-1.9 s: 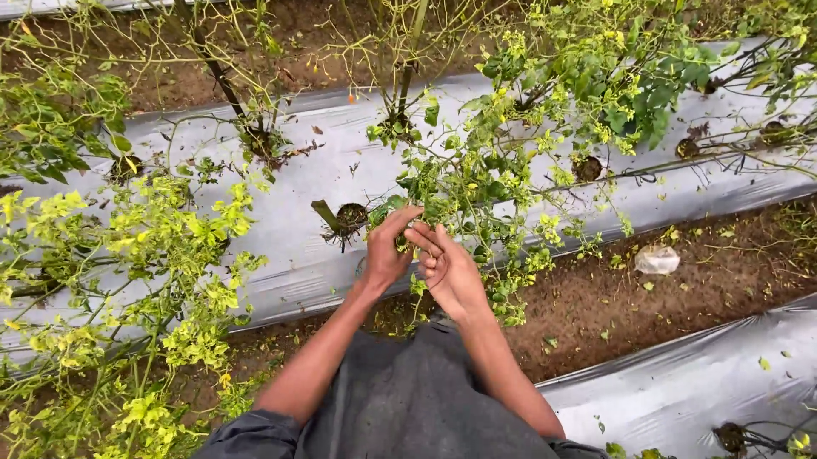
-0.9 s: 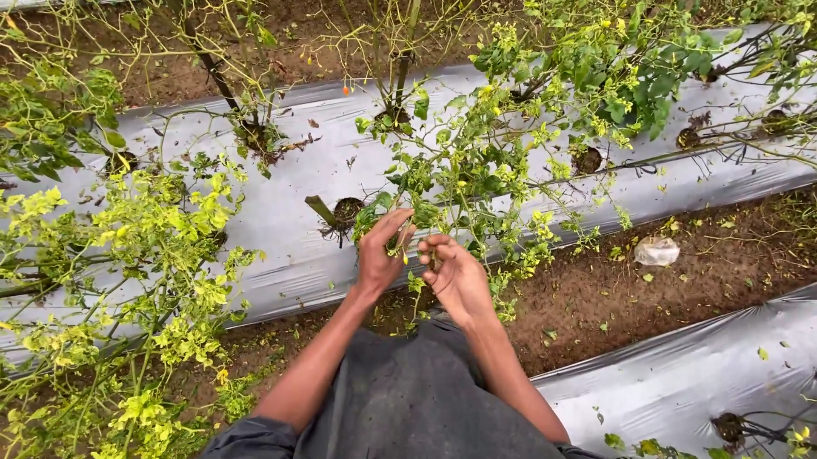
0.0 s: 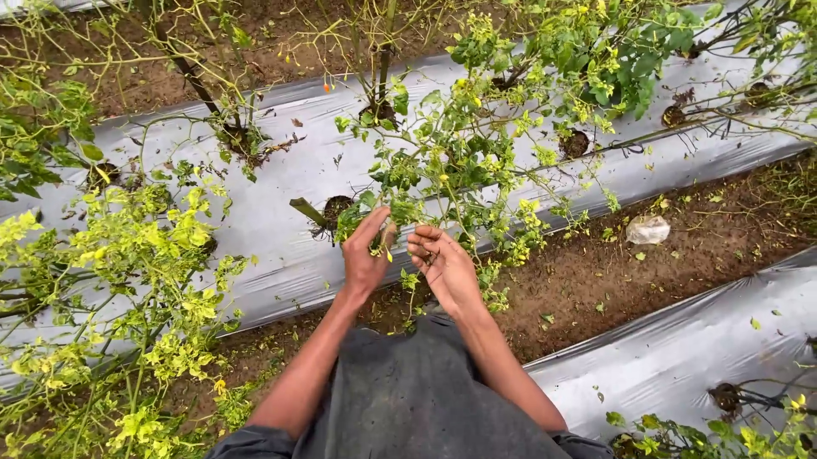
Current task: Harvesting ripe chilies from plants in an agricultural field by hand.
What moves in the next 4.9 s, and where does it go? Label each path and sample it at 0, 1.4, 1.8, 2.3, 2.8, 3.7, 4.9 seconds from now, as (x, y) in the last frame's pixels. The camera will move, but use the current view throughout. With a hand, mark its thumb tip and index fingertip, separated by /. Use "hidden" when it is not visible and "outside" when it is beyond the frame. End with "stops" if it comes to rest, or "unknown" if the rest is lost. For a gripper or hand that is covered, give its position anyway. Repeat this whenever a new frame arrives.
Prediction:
handful of small chilies: (428, 256) hidden hidden hidden hidden hidden outside
left hand: (393, 227)/(391, 209) (397, 335)/(365, 324) (388, 430)/(372, 429) outside outside outside outside
right hand: (426, 244)/(421, 230) (378, 269)/(365, 230) (354, 393)/(330, 382) outside outside outside outside

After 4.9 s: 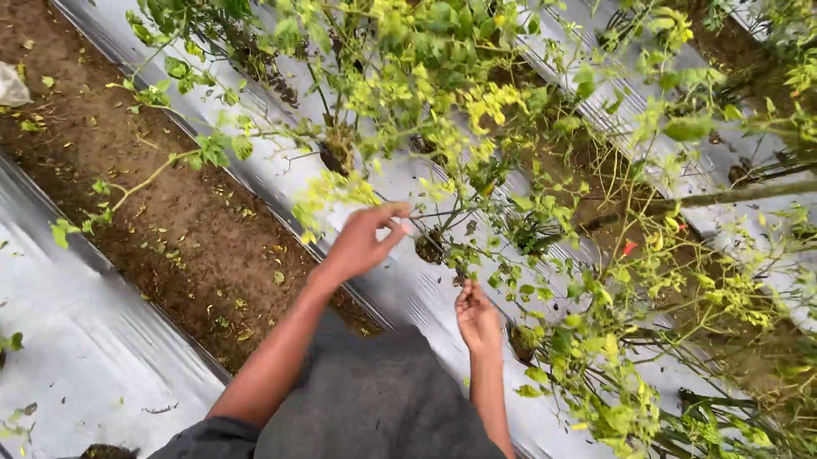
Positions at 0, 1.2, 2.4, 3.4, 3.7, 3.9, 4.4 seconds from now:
handful of small chilies: (470, 303) hidden (191, 78) hidden hidden hidden hidden
left hand: (398, 230)/(410, 209) (111, 67)/(120, 70) (169, 75)/(178, 76) (153, 67)/(163, 63) (147, 63)/(156, 61) (146, 59)/(154, 57) (156, 61)/(154, 62)
right hand: (475, 291)/(474, 281) (169, 113)/(152, 105) (172, 70)/(183, 71) (192, 71)/(196, 75) (195, 77)/(194, 78) (192, 71)/(198, 70) (159, 52)/(165, 55)

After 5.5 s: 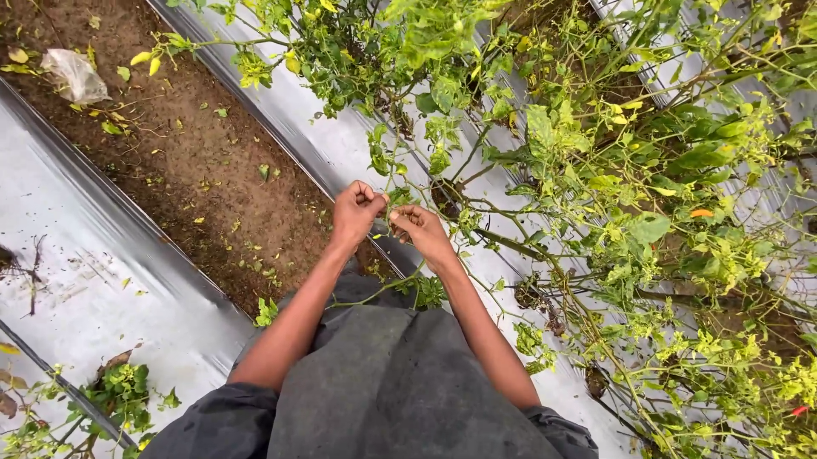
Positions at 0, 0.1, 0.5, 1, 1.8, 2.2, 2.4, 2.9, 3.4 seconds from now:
handful of small chilies: (405, 231) (403, 231) hidden hidden hidden hidden hidden hidden (464, 205)
leafy chili branch: (440, 23) (440, 23) (440, 23) (440, 23) (440, 23) (479, 52) (474, 166) (409, 309) (423, 319)
left hand: (382, 199)/(368, 199) (381, 199)/(368, 200) (382, 203)/(371, 205) (366, 212)/(358, 213) (362, 164)/(358, 152) (466, 72)/(446, 29) (453, 135)/(464, 88) (424, 205)/(424, 200) (429, 227)/(430, 223)
right hand: (394, 211)/(391, 210) (392, 216)/(390, 211) (402, 218)/(391, 219) (486, 161)/(477, 154) (439, 177)/(431, 182) (441, 194)/(427, 196) (438, 192)/(429, 192) (447, 194)/(433, 194) (469, 195)/(463, 183)

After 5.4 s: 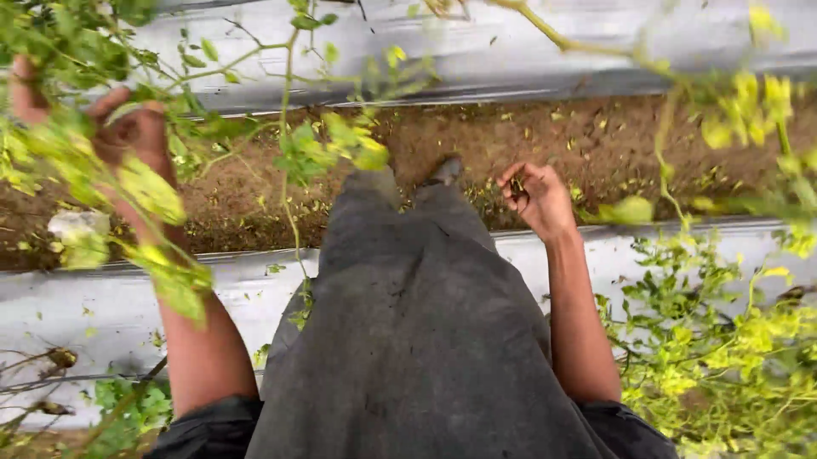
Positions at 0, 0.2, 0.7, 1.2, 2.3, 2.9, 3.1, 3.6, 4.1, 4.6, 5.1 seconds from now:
handful of small chilies: (517, 189) (558, 217) hidden hidden hidden hidden hidden hidden hidden outside outside
leafy chili branch: (121, 204) (85, 226) hidden hidden hidden hidden hidden hidden hidden hidden hidden
left hand: (148, 99)/(67, 75) (119, 112)/(109, 93) (457, 214)/(466, 205) (409, 202)/(378, 203) (410, 115)/(415, 88) outside/(687, 23) outside outside unknown
right hand: (525, 164)/(509, 179) (558, 193)/(550, 201) (584, 266)/(555, 257) (516, 301)/(508, 292) (655, 176)/(634, 183) outside outside outside outside outside outside

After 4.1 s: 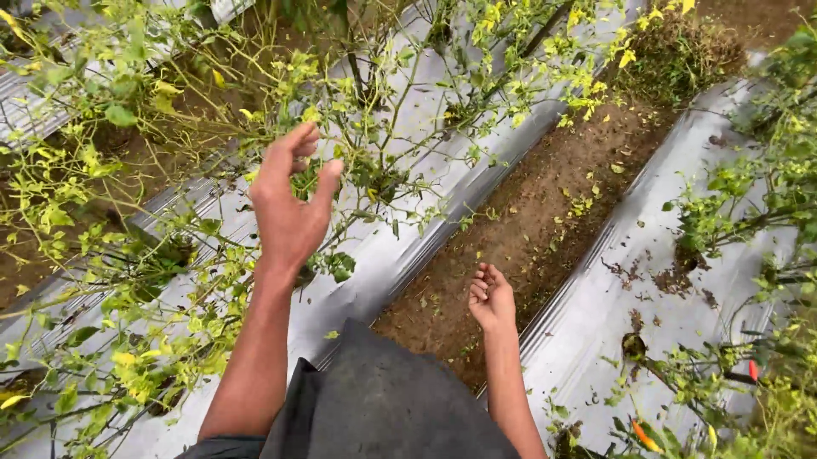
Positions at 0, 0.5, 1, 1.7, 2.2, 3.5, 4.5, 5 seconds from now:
handful of small chilies: hidden (465, 164) (443, 153) (412, 139) (435, 162) (433, 193) (437, 187) (432, 197)
left hand: (334, 163)/(313, 123) (403, 128)/(372, 99) (423, 159)/(396, 136) (380, 160)/(367, 144) (401, 163)/(388, 141) (410, 183)/(396, 158) (413, 186)/(404, 154) (408, 196)/(405, 158)
right hand: (489, 265)/(482, 263) (463, 145)/(454, 152) (367, 121)/(367, 129) (397, 116)/(389, 124) (422, 150)/(412, 156) (417, 185)/(412, 190) (416, 172)/(409, 187) (415, 193)/(410, 199)

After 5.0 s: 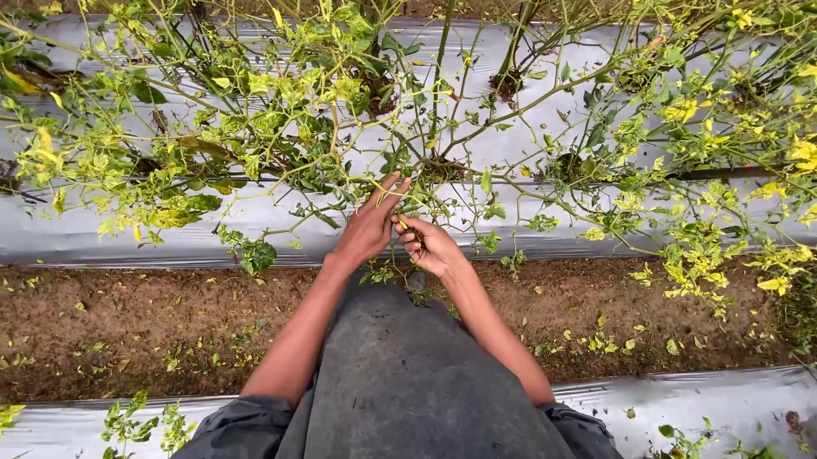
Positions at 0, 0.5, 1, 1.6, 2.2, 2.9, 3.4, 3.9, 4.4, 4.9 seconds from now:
handful of small chilies: (415, 236) (415, 235) (427, 241) (501, 210) (473, 252) (502, 232) hidden hidden hidden hidden
left hand: (384, 219)/(412, 183) (387, 218)/(415, 181) (389, 213)/(413, 176) (393, 218)/(413, 177) (393, 221)/(405, 179) (398, 221)/(410, 175) (417, 226)/(427, 188) (425, 236)/(435, 192) (441, 193)/(443, 163) (436, 187)/(437, 178)
right hand: (403, 218)/(396, 219) (406, 225)/(408, 225) (419, 227)/(409, 220) (487, 191)/(490, 195) (463, 235)/(458, 230) (506, 204)/(501, 207) (442, 189)/(428, 184) (434, 226)/(428, 225) (434, 246)/(428, 248) (432, 251)/(426, 251)

